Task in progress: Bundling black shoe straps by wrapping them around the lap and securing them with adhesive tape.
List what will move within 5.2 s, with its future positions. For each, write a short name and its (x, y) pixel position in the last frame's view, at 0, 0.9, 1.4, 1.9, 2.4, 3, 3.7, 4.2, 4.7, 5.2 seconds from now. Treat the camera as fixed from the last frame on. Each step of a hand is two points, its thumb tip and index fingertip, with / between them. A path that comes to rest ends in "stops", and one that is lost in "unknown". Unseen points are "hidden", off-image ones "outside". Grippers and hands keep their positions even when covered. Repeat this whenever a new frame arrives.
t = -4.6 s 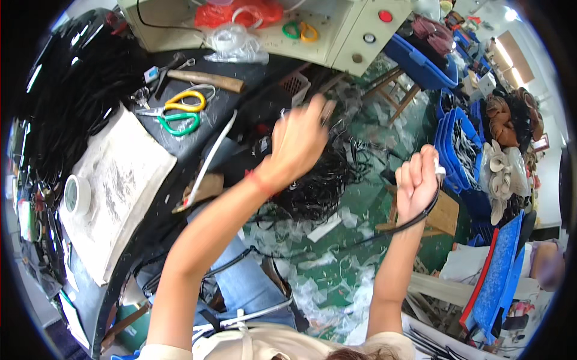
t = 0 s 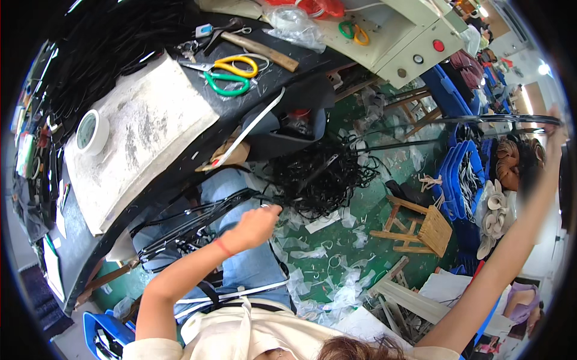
long black strap: (478, 120) (215, 266) (196, 243) (145, 288) (247, 262) (238, 240) (236, 244) (245, 240) (245, 240) (208, 251)
thin, nearly empty white tape roll: hidden (253, 260) (372, 184) (313, 228) (273, 248) (316, 230) (275, 245) (285, 234) (285, 230) (286, 227)
left hand: (272, 222)/(274, 211) (207, 276)/(199, 266) (127, 276)/(123, 270) (62, 299)/(64, 298) (234, 266)/(232, 264) (230, 245)/(234, 242) (235, 248)/(236, 245) (233, 246)/(235, 248) (232, 243)/(229, 248) (152, 264)/(151, 269)

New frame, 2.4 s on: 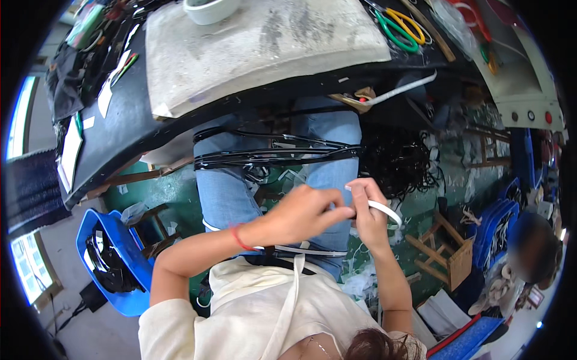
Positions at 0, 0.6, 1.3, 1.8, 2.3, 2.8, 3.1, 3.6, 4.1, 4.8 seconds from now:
long black strap: (352, 216) (330, 188) (327, 191) (336, 191) (336, 190) (287, 187) (260, 190) (333, 193) (294, 192) (317, 194)
thin, nearly empty white tape roll: (384, 211) (409, 210) (370, 208) (377, 201) (378, 197) stops
left hand: (342, 216)/(334, 213) (322, 190)/(323, 188) (325, 196)/(323, 192) (323, 192)/(320, 195) (324, 189)/(314, 193) (208, 179)/(202, 185) (135, 182)/(131, 186) (325, 192)/(315, 191) (227, 191)/(221, 192) (302, 195)/(297, 190)
right hand: (357, 188)/(358, 188) (396, 178)/(392, 174) (339, 194)/(335, 173) (349, 195)/(351, 192) (356, 190)/(348, 190) stops

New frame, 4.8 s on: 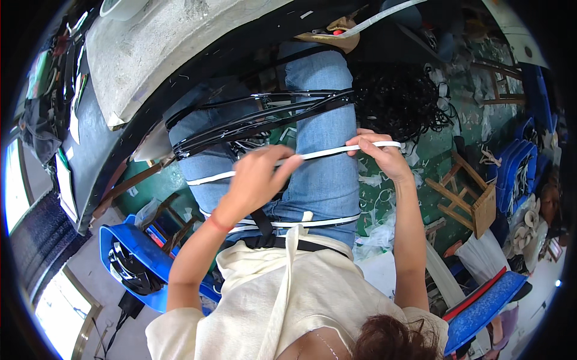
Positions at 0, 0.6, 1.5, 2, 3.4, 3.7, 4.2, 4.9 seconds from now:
long black strap: (311, 156) (285, 160) (327, 153) (321, 153) (286, 144) (287, 161) (291, 156) (291, 156)
thin, nearly empty white tape roll: (386, 145) (383, 142) (379, 144) (392, 196) (382, 278) hidden hidden hidden
narrow white tape roll: hidden hidden hidden hidden hidden hidden outside (295, 57)
wide stack of white tape rolls: (123, 6) (123, 6) (123, 6) (123, 6) (123, 6) (123, 6) outside (92, 127)
left hand: (292, 160)/(287, 156) (223, 175)/(218, 177) (318, 158)/(314, 156) (304, 155)/(307, 154) (260, 157)/(260, 158) (248, 168)/(249, 159) (159, 6)/outside (116, 130)/(122, 113)
right hand: (358, 142)/(348, 146) (357, 144)/(345, 145) (352, 148)/(345, 145) (353, 179)/(357, 168) (362, 260)/(361, 255) (409, 217)/(408, 216) (305, 106)/(305, 87) (325, 98)/(323, 90)

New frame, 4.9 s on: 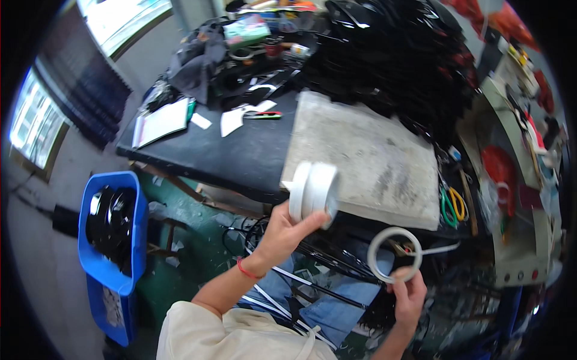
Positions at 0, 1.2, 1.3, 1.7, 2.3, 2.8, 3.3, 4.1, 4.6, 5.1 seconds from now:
narrow white tape roll: (395, 256) (384, 262) (385, 263) (384, 274) (376, 270) (369, 274) (363, 285) (345, 276) (262, 295) (291, 303)
wide stack of white tape rolls: (314, 193) (320, 126) stops
left hand: (327, 217)/(328, 209) (371, 252)/(379, 245) (371, 253)/(379, 245) (366, 265)/(374, 257) (360, 260)/(367, 251) (355, 267)/(359, 259) (342, 277)/(345, 278) (321, 265)/(328, 264) (244, 280)/(252, 279) (251, 288)/(256, 286)
right hand: (394, 278)/(394, 274) (388, 276)/(390, 264) (390, 278)/(392, 265) (390, 284)/(391, 273) (382, 284)/(386, 273) (380, 287)/(383, 274) (378, 291)/(384, 278) (362, 286)/(361, 276) (244, 326)/(247, 263) (264, 290)/(266, 281)

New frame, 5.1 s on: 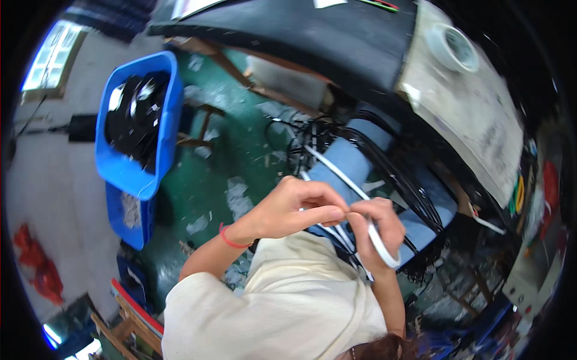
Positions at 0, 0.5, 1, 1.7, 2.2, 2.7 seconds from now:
long black strap: (352, 184) (383, 212) (403, 240) (405, 240) (406, 244) (391, 224)
narrow white tape roll: (383, 244) (435, 280) (423, 289) (424, 273) (417, 270) (418, 266)
left hand: (338, 213)/(343, 210) (374, 208)/(383, 199) (401, 244)/(402, 240) (403, 240)/(397, 239) (407, 239)/(398, 236) (375, 193)/(368, 190)
right hand: (348, 216)/(358, 207) (436, 248)/(432, 246) (423, 261)/(431, 250) (415, 253)/(422, 247) (414, 250)/(412, 247) (412, 251)/(406, 246)

